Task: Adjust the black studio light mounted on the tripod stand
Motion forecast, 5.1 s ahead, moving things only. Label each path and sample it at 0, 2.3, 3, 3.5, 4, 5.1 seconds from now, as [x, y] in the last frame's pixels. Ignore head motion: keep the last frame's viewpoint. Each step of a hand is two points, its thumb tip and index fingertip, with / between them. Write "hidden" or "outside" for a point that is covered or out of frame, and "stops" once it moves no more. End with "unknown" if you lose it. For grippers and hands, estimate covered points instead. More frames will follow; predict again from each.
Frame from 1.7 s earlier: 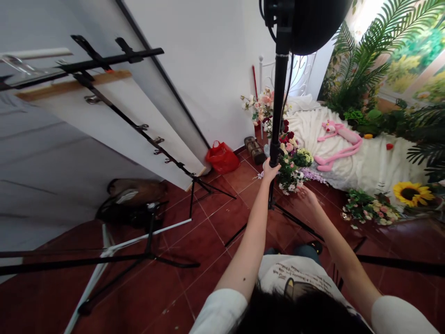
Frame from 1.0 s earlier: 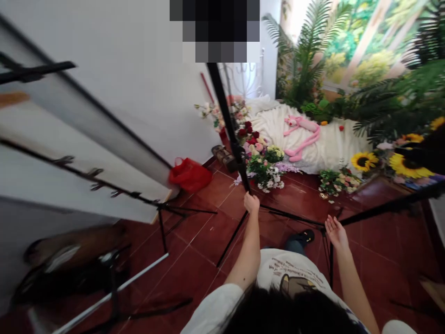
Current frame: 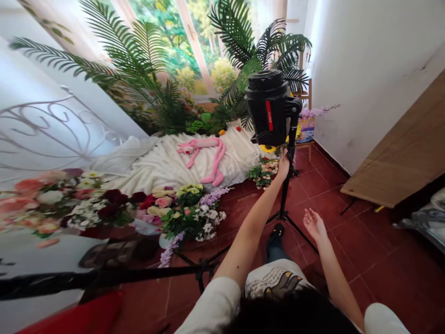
black studio light with red stripe on tripod stand: [292, 139] [293, 144] [291, 146] [294, 142] [294, 139] [299, 112]
right hand: [309, 211]/[310, 209] [297, 180]/[294, 173] [285, 171]/[292, 158] [283, 159]/[286, 155] [282, 150]/[285, 152] [282, 129]/[289, 124]

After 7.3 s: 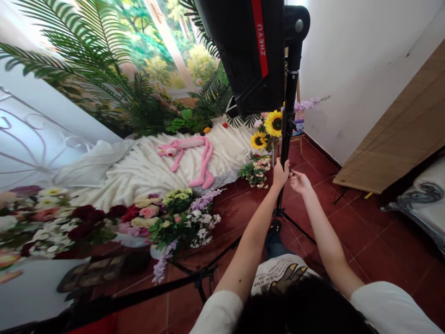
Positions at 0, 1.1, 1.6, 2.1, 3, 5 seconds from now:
black studio light with red stripe on tripod stand: [289, 113] [279, 110] [285, 113] [285, 111] [290, 114] [301, 123]
left hand: [288, 160]/[286, 162] [288, 160]/[286, 162] [288, 160]/[286, 162] [288, 161]/[286, 162] [288, 160]/[286, 162] [284, 170]/[284, 168]
right hand: [289, 172]/[292, 171] [293, 175]/[293, 170] [293, 181]/[296, 176] [292, 175]/[293, 175] [292, 172]/[293, 177] [293, 170]/[292, 179]

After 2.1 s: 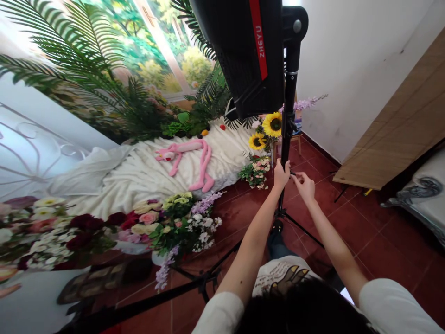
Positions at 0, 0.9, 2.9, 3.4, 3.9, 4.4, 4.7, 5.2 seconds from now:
black studio light with red stripe on tripod stand: [289, 114] [290, 115] [295, 120] [239, 247] stops
left hand: [288, 161]/[286, 163] [288, 161]/[286, 162] [285, 170]/[284, 168] [246, 224]/[249, 226] outside/[115, 321] [91, 307]/[68, 320] [95, 307]/[70, 322] [95, 309]/[69, 324]
right hand: [292, 175]/[294, 175] [292, 173]/[294, 177] [293, 171]/[292, 179] [272, 185]/[274, 190] [180, 247]/[188, 246] [104, 297]/[79, 299] [95, 304]/[75, 307] [90, 307]/[74, 306]

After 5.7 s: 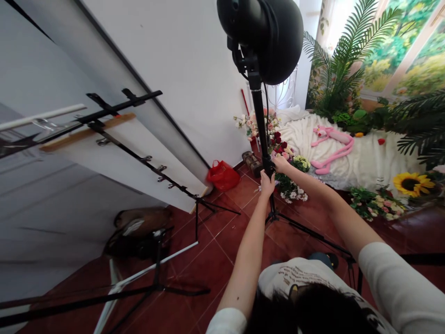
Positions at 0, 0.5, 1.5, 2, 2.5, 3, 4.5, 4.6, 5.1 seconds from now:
black studio light with round reflector on tripod stand: [260, 119] [260, 119] [261, 122] [261, 122] [260, 121] [261, 122] [260, 106] [260, 102] [259, 98]

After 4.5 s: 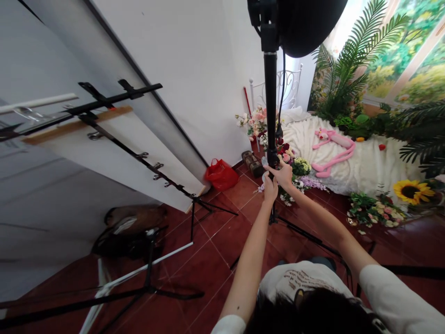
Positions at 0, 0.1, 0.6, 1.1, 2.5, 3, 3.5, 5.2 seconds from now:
right hand: [265, 163]/[269, 164] [265, 160]/[268, 161] [265, 153]/[267, 153] [281, 181]/[277, 169] [274, 167]/[279, 167] [273, 169]/[275, 167] [274, 167]/[274, 169] [273, 166]/[283, 171]

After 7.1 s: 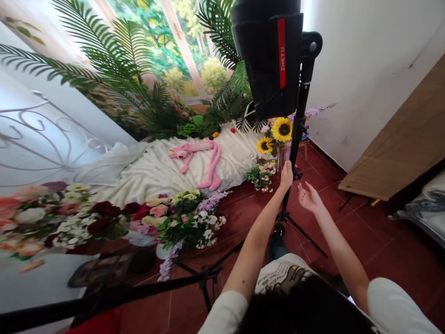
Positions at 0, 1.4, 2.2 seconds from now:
right hand: [302, 182]/[300, 184] [296, 174]/[299, 176] [303, 181]/[297, 177]

